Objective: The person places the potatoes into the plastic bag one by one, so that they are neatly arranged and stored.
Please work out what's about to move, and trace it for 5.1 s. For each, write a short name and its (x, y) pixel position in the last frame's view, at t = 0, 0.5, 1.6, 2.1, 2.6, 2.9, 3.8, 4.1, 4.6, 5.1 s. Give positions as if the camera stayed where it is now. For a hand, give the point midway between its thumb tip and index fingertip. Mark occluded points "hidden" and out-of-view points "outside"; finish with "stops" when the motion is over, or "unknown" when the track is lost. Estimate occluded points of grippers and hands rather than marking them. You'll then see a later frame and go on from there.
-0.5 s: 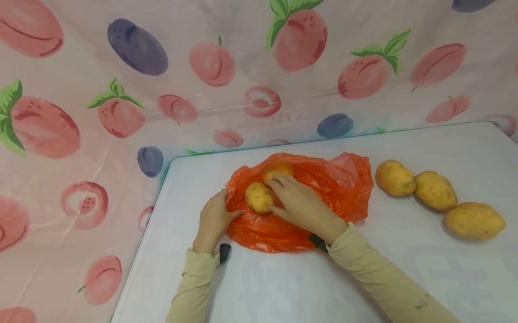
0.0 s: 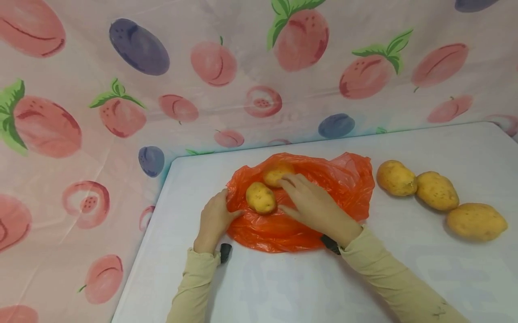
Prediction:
right hand: (280, 196) (292, 194) (324, 185) (336, 182) (347, 177) (355, 175) (377, 167) (381, 168) (386, 170) (386, 173)

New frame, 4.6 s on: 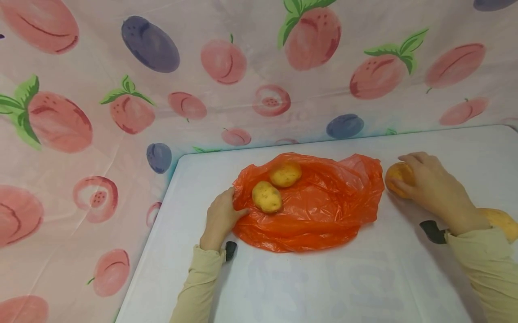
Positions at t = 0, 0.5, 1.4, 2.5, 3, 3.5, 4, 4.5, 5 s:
yellow potato: (403, 180) (402, 179) (401, 178) (394, 164) (394, 155) (395, 149) (390, 147) (375, 149) (356, 158)
right hand: (396, 172) (396, 175) (395, 174) (388, 164) (388, 154) (388, 148) (383, 147) (369, 149) (350, 157)

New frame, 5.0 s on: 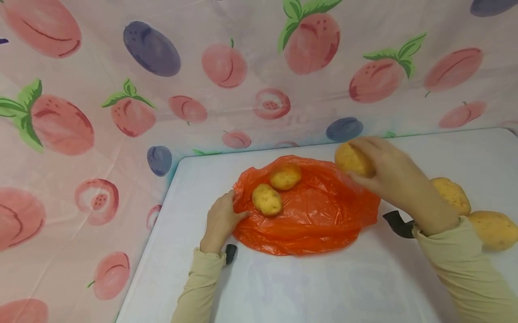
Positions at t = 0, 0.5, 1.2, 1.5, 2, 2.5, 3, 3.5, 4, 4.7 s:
yellow potato: (355, 161) (338, 171) (325, 181) (320, 185) stops
right hand: (349, 160) (333, 171) (320, 181) (314, 186) (309, 188) (308, 185) (308, 184) (313, 184) (328, 183) (351, 177)

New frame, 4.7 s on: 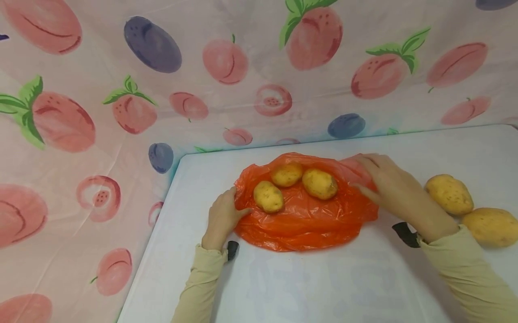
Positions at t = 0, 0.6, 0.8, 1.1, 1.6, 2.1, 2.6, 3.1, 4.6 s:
yellow potato: (449, 195) (449, 195) (449, 195) (449, 195) (449, 195) (449, 195) (440, 189) (439, 189) (413, 158)
right hand: (353, 174) (380, 172) (387, 172) (396, 172) (411, 174) (421, 177) (430, 184) (432, 187) (401, 157)

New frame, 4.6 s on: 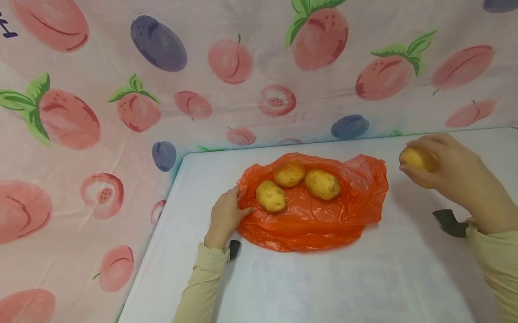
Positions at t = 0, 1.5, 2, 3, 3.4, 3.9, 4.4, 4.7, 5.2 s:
yellow potato: (419, 161) (349, 154) (331, 165) (304, 183) (298, 190) (297, 198) (299, 204) stops
right hand: (405, 159) (335, 157) (319, 167) (294, 181) (289, 189) (287, 198) (290, 206) (291, 208) (290, 203)

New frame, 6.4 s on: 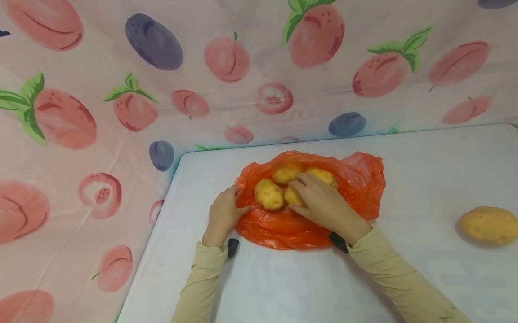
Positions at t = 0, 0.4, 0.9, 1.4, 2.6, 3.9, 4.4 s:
right hand: (290, 197) (298, 198) (311, 196) (329, 193) (364, 195) (410, 204) (428, 209)

